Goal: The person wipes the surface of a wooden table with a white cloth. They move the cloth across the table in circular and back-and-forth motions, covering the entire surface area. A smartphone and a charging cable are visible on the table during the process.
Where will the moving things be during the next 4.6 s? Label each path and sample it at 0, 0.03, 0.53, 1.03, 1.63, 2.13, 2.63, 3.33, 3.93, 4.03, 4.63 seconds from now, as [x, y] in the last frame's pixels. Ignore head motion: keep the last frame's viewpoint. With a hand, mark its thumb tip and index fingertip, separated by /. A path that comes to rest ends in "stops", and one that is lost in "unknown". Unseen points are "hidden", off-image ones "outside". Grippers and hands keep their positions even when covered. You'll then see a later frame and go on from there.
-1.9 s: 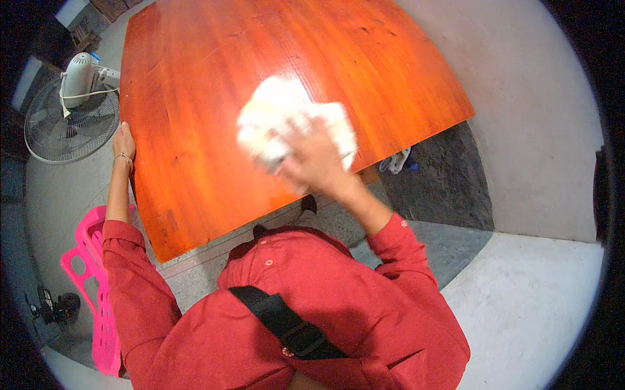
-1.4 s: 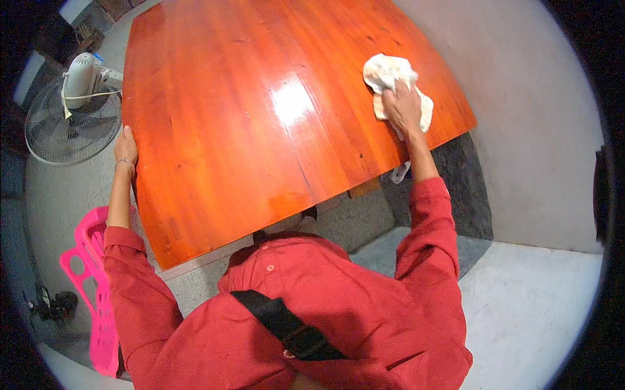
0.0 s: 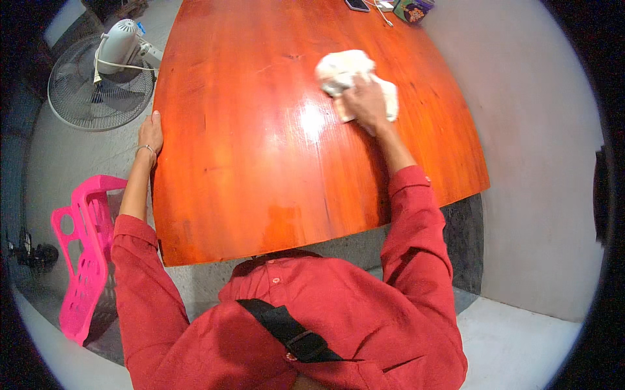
white cloth: [355, 84] [330, 91] [378, 67] [273, 114] [341, 123] [407, 177] [262, 218] [245, 193] [240, 210] [265, 215] [283, 195]
right hand: [346, 97]/[348, 87] [333, 105]/[332, 91] [364, 65]/[368, 62] [274, 136]/[261, 114] [332, 140]/[330, 119] [398, 193]/[398, 170] [264, 250]/[245, 224] [248, 220]/[233, 195] [249, 239]/[228, 214] [273, 243]/[250, 218] [289, 218]/[270, 190]

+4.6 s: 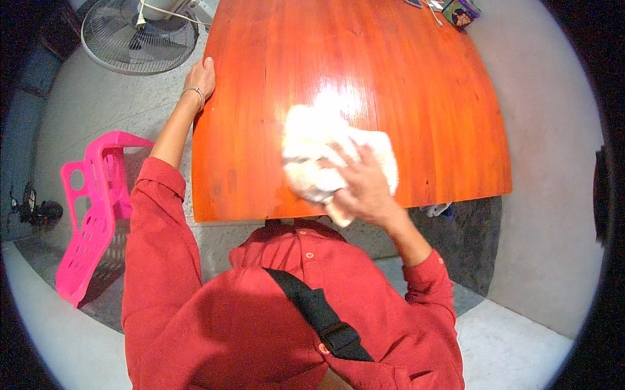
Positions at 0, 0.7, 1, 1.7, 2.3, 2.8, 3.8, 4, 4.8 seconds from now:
white cloth: [337, 161] [367, 97] [377, 54] [356, 40] [356, 35] [324, 48] [293, 12] [247, 46] [291, 86]
right hand: [338, 186]/[325, 154] [365, 114]/[360, 89] [365, 57]/[369, 50] [342, 45]/[347, 35] [342, 38]/[344, 29] [325, 57]/[315, 44] [276, 23]/[279, 14] [243, 60]/[235, 42] [292, 111]/[283, 85]

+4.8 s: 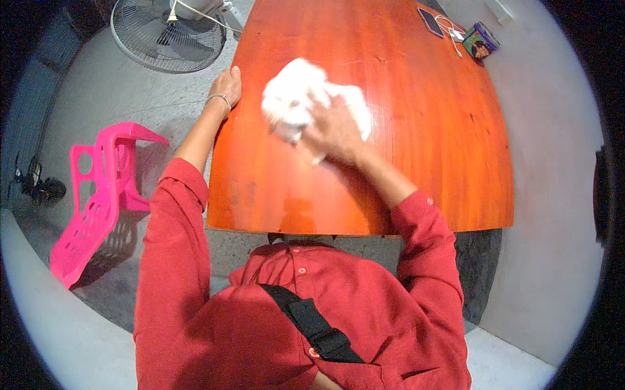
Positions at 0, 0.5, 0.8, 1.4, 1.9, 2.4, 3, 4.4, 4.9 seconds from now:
white cloth: [312, 105] [387, 126] [307, 180] [358, 166] [429, 157] [451, 174] [464, 179] [468, 166] [494, 194]
right hand: [311, 130]/[305, 103] [372, 139]/[372, 116] [304, 207]/[293, 177] [353, 190]/[353, 161] [415, 165]/[421, 149] [438, 177]/[447, 162] [453, 181]/[460, 169] [461, 172]/[468, 164] [488, 189]/[493, 187]

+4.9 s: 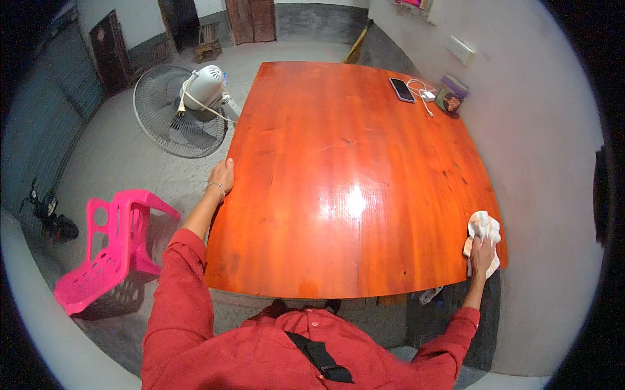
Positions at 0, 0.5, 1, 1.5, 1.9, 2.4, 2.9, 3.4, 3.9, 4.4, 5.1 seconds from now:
white cloth: [482, 241] [428, 248] [374, 212] [420, 214] [382, 258] [353, 212] [351, 216] [336, 230] [241, 236] [236, 211] [241, 171]
left hand: [230, 159]/[226, 166] [229, 159]/[226, 165] [231, 158]/[228, 165] [234, 156]/[231, 163] [229, 157]/[226, 163] [242, 152]/[235, 148] [371, 241]/[373, 216] [362, 254]/[358, 230] [266, 245]/[256, 225] [250, 217]/[242, 199] [262, 175]/[252, 159]
right hand: [475, 238]/[481, 235] [426, 259]/[428, 239] [371, 234]/[372, 210] [407, 224]/[413, 207] [378, 279]/[375, 254] [352, 215]/[354, 195] [436, 180]/[434, 174] [420, 192]/[428, 177] [423, 194]/[428, 178] stops

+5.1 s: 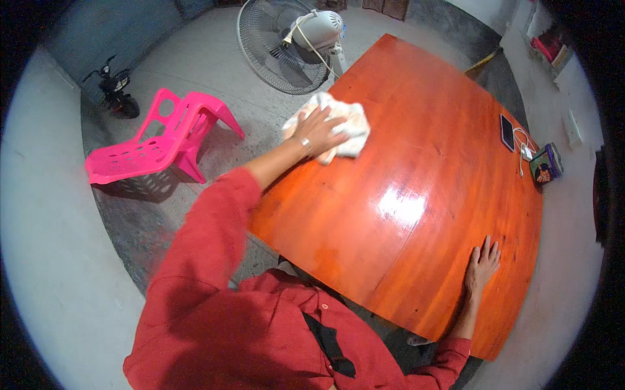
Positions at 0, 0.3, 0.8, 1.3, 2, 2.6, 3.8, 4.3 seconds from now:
white cloth: [327, 127] [338, 128] [322, 157] [350, 120] [325, 163] [314, 188] [310, 209] [315, 170]
left hand: [346, 140]/[344, 121] [359, 146]/[356, 124] [337, 183]/[345, 155] [368, 139]/[367, 118] [340, 181]/[342, 157] [330, 211]/[334, 186] [321, 233]/[330, 207] [328, 195]/[335, 170]

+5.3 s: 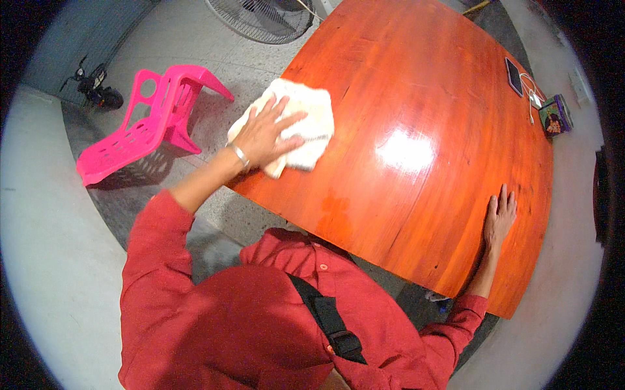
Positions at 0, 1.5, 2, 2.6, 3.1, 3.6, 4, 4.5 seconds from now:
white cloth: [283, 127] [427, 232] [267, 177] [431, 248] [269, 176] [433, 175] [398, 130] [305, 148]
left hand: [298, 144]/[305, 114] [417, 271]/[439, 254] [263, 214]/[286, 191] [416, 283]/[439, 272] [256, 217]/[281, 195] [428, 210]/[448, 196] [402, 164]/[419, 143] [309, 179]/[330, 154]

